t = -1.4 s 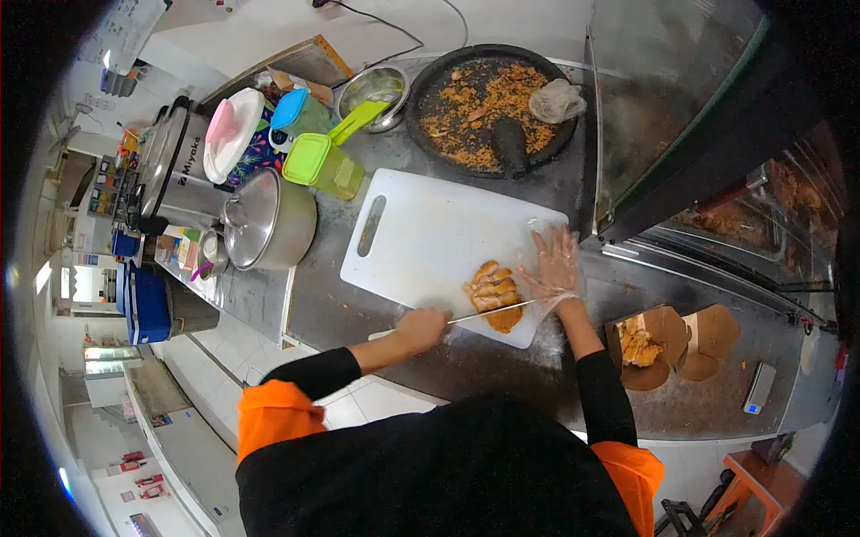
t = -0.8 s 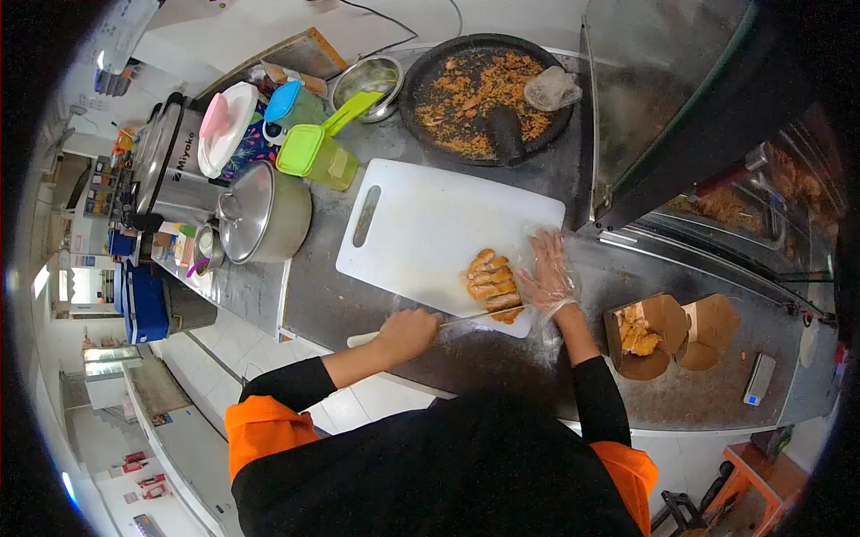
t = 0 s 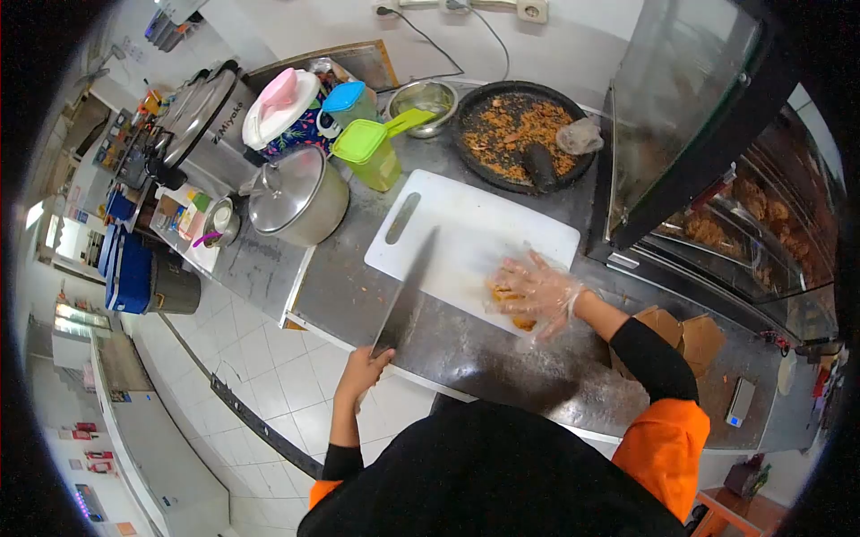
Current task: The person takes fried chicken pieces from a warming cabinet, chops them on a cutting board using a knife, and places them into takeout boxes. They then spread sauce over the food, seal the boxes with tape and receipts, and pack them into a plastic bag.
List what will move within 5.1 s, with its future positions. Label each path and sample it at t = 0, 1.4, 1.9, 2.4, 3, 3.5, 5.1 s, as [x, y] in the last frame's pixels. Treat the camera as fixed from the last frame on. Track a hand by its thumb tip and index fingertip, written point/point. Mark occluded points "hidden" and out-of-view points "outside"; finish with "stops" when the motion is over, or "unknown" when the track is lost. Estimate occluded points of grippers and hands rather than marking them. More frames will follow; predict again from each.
white-handled knife: [400, 306] [481, 301] [493, 282] [409, 290] [496, 305] [654, 357] [428, 285]
chopped fried chicken: [517, 301] [497, 280] [497, 280] [503, 273] [521, 274] [713, 376] [683, 344]
left hand: [398, 356]/[391, 361] [460, 319]/[458, 318] [477, 300]/[473, 297] [405, 326]/[410, 348] [496, 318]/[486, 341] [628, 365]/[605, 366] [421, 301]/[416, 315]
right hand: [530, 334]/[495, 289] [501, 250]/[499, 219] [531, 237]/[543, 202] [474, 303]/[503, 251] [500, 279]/[528, 256] [724, 374]/[735, 374] [529, 307]/[556, 281]

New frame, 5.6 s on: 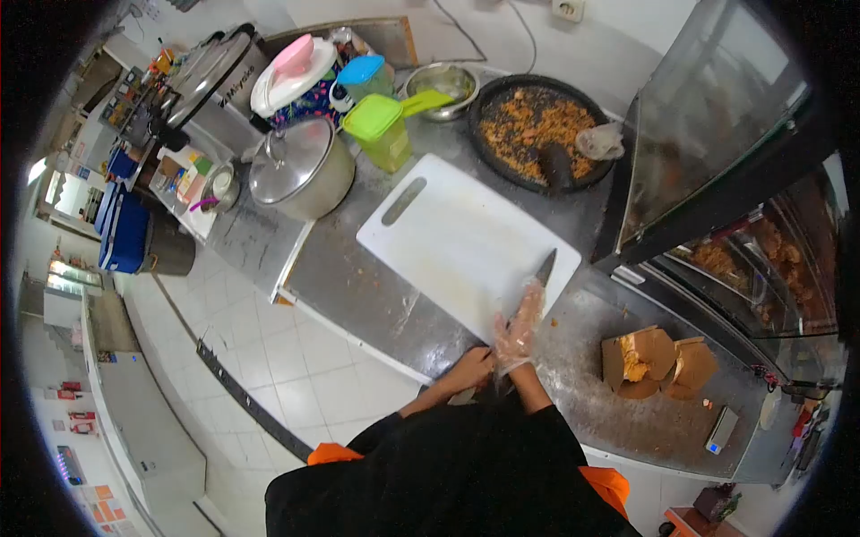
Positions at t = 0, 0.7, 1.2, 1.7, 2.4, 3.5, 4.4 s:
white-handled knife: [517, 311] [509, 139] [496, 146] stops
lime green container: [387, 145] [387, 145] [387, 145] [387, 145] [387, 145] [490, 274] [547, 289]
lime green lid: [371, 117] [371, 117] [371, 117] [371, 117] [371, 117] [392, 196] [385, 177]
green-handled measuring spoon: [426, 103] [426, 103] [426, 103] [426, 103] [426, 103] [426, 103] [393, 150]
left hand: [495, 355]/[491, 366] [495, 171]/[493, 150] [531, 276]/[520, 226] [527, 140]/[495, 93] [377, 323]/[360, 301] [379, 167]/[380, 165] [322, 180]/[335, 170]
right hand: [492, 311]/[527, 282] [587, 197]/[595, 192] [563, 243]/[617, 251] [516, 342]/[540, 309] [408, 248]/[438, 176] [452, 294]/[503, 258] [520, 310]/[554, 314]

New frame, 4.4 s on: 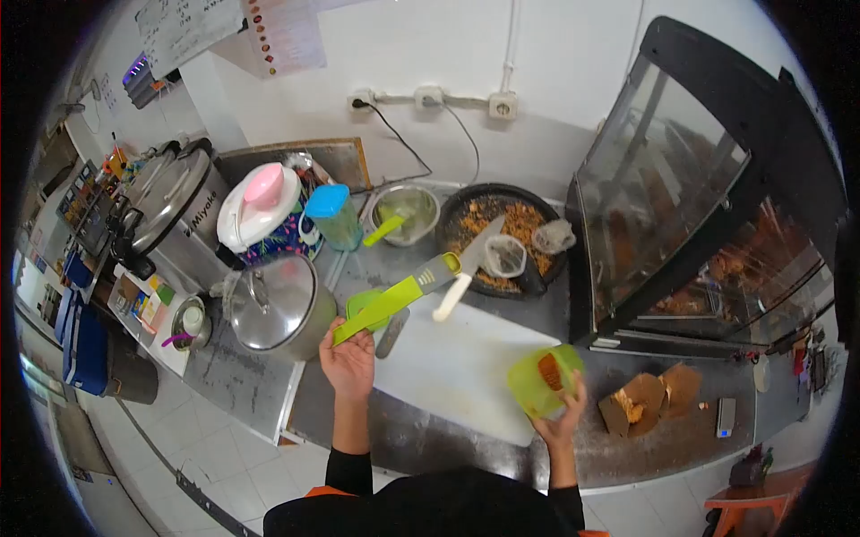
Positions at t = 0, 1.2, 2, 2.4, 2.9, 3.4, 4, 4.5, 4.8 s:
lime green container: [544, 380] [573, 405] [569, 428] [579, 460] [592, 459] [605, 450] [564, 429] [530, 422] [520, 414]
green-handled measuring spoon: [399, 297] [543, 439] [558, 422] [631, 403] [639, 410] [628, 422] [364, 315] [393, 239] [389, 232]
left hand: [331, 331]/[342, 320] [500, 457]/[512, 452] [514, 436]/[525, 432] [628, 403]/[626, 403] [643, 424]/[642, 418] [620, 451]/[624, 440] [343, 336]/[349, 333] [378, 256]/[373, 253] [392, 311]/[367, 289]
right hand: [533, 406]/[566, 400] [572, 444]/[618, 431] [573, 462]/[628, 432] [588, 488]/[640, 466] [598, 487]/[647, 467] [604, 476]/[649, 458] [553, 459]/[601, 427] [505, 447]/[558, 417] [493, 435]/[550, 407]

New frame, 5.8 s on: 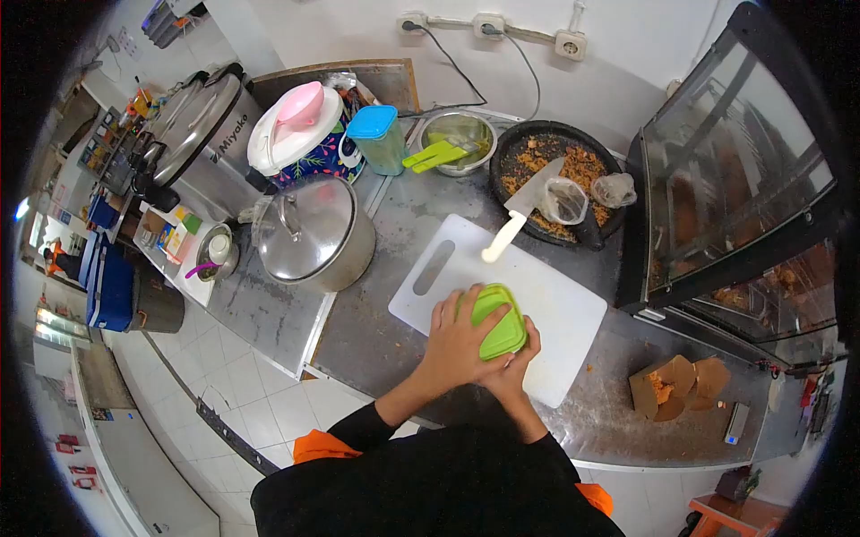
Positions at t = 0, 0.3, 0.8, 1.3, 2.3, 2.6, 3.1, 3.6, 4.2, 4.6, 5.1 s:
lime green container: [499, 336] [498, 336] [473, 296] [399, 230] stops
lime green lid: [492, 322] [491, 322] [444, 298] [385, 206] stops
translucent teal container: [383, 150] [383, 150] [383, 150] [383, 150] [374, 111] [439, 321] [624, 446] [618, 445] [629, 432] [636, 427] [630, 416]
blue lid: [372, 122] [372, 122] [372, 122] [372, 122] [383, 65] [477, 290] [621, 445] [617, 444] [547, 351] stops
left hand: [511, 356]/[506, 307] [517, 347]/[498, 304] [446, 344]/[410, 299] [298, 410]/[290, 407] [297, 437]/[287, 430] [334, 437]/[325, 429] [609, 475]/[613, 463] [616, 481]/[617, 478] [526, 334]/[519, 330] [582, 274]/[576, 259] [624, 394]/[630, 361]
right hand: [473, 350]/[523, 326] [480, 345]/[523, 331] [434, 324]/[478, 293] [385, 190]/[422, 151] [396, 99]/[412, 37] [484, 330]/[532, 220] [583, 449]/[621, 407] [603, 459]/[650, 421] [610, 457]/[658, 430] [616, 444]/[663, 430] [611, 434]/[659, 419]

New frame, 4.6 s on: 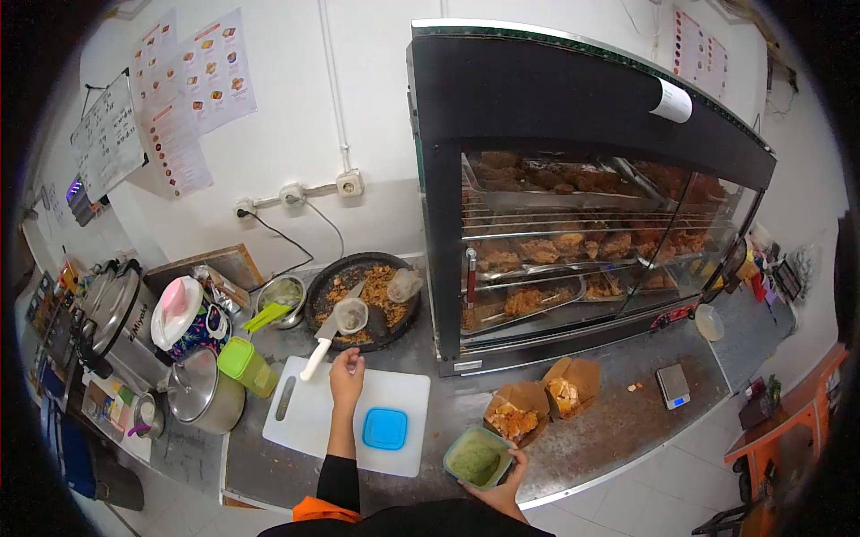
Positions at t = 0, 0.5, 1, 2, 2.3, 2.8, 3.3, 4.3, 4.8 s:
green-handled measuring spoon: [263, 314] [263, 314] [263, 314] [270, 306] [262, 298] [232, 331] [251, 434] [414, 467] [389, 460]
translucent teal container: [478, 459] [463, 452] [457, 434] [432, 424] [441, 421] [457, 403] [457, 403] [416, 440] [421, 444]
left hand: [363, 360]/[356, 352] [386, 428]/[392, 404] [369, 422]/[362, 403] [260, 309]/[258, 310] [253, 307]/[251, 309] [198, 341]/[197, 341] [201, 446]/[215, 451] [410, 477]/[410, 468] [350, 460]/[358, 460]
right hand: [461, 481]/[509, 449] [452, 474]/[494, 442] [442, 462]/[486, 428] [424, 448]/[460, 405] [431, 451]/[475, 412] [537, 367]/[552, 330] [592, 344]/[599, 334] [418, 469]/[436, 434] [420, 465]/[448, 435]

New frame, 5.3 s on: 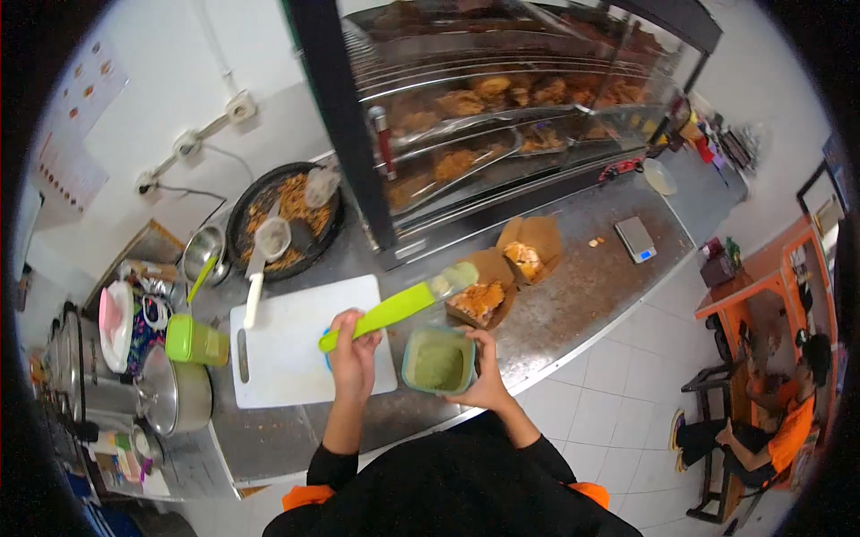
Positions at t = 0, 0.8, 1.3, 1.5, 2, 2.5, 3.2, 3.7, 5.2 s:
green-handled measuring spoon: [400, 305] [514, 238] [505, 234] [455, 252] [195, 310] [269, 311] [200, 286] [197, 276] [197, 276]
translucent teal container: [438, 360] [547, 347] [505, 359] [470, 357] [414, 349] [390, 332] [379, 319] [392, 335] [409, 356]
blue lid: [331, 346] [331, 346] [331, 346] [331, 346] [331, 346] [331, 346] [331, 346] [331, 346] [419, 346]
left hand: [347, 318]/[357, 315] [504, 229]/[500, 232] [492, 235]/[492, 235] [411, 265]/[418, 262] [193, 337]/[196, 330] [247, 344]/[252, 334] [198, 319]/[203, 313] [224, 300]/[212, 312] [377, 349]/[377, 331]
right hand: [442, 391]/[472, 333] [534, 378]/[570, 336] [500, 391]/[526, 343] [465, 390]/[495, 341] [411, 372]/[452, 330] [389, 356]/[429, 308] [380, 349]/[411, 291] [395, 363]/[428, 309] [404, 380]/[430, 340]

